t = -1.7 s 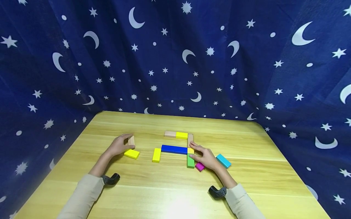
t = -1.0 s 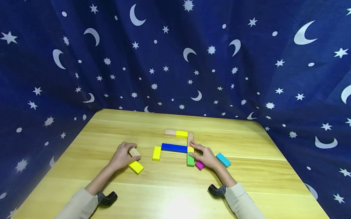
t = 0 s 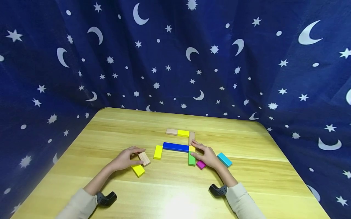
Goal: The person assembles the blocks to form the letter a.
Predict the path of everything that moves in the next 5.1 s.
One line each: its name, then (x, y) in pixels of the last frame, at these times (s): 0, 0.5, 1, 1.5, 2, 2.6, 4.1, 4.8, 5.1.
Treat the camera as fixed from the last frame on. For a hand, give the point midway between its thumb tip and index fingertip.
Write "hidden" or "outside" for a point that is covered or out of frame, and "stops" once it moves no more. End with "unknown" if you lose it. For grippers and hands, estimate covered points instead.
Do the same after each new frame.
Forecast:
natural wooden block: (144, 159) (146, 163) (151, 164) (157, 165) (159, 166) (159, 165) stops
left hand: (147, 157) (146, 161) (152, 163) (157, 165) (159, 166) (160, 166) (160, 164) (143, 169) (142, 171)

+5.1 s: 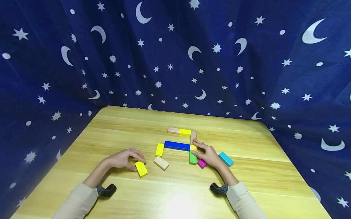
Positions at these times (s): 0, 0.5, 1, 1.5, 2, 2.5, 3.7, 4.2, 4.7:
yellow rectangular block: (141, 169) (157, 163) (175, 162) (177, 165) stops
left hand: (144, 169) (157, 164) (176, 164) (179, 168) (178, 169) (171, 165) (169, 166) (171, 164) (179, 169)

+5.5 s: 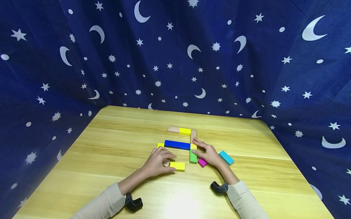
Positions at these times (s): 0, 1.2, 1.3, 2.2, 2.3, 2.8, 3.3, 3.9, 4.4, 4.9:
magenta square block: (202, 162) (202, 162) (202, 162) (202, 162) (202, 162) (199, 169) (194, 171) (189, 167) stops
left hand: (180, 166) (168, 153) stops
right hand: (196, 147) (198, 145) (201, 144) (209, 164) (208, 165) (205, 173) (200, 175) (195, 171) stops

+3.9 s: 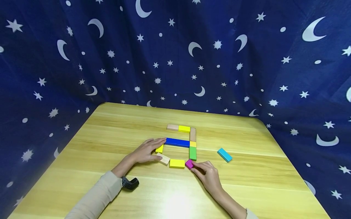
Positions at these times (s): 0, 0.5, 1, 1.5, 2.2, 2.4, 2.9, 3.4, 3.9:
light blue rectangular block: (225, 155) (225, 155) (225, 155) (225, 155) (224, 155) (222, 154) (206, 161) stops
right hand: (196, 169) (195, 168) (195, 168) (211, 159) (232, 158) (229, 157) (212, 165) (210, 167) (210, 167)

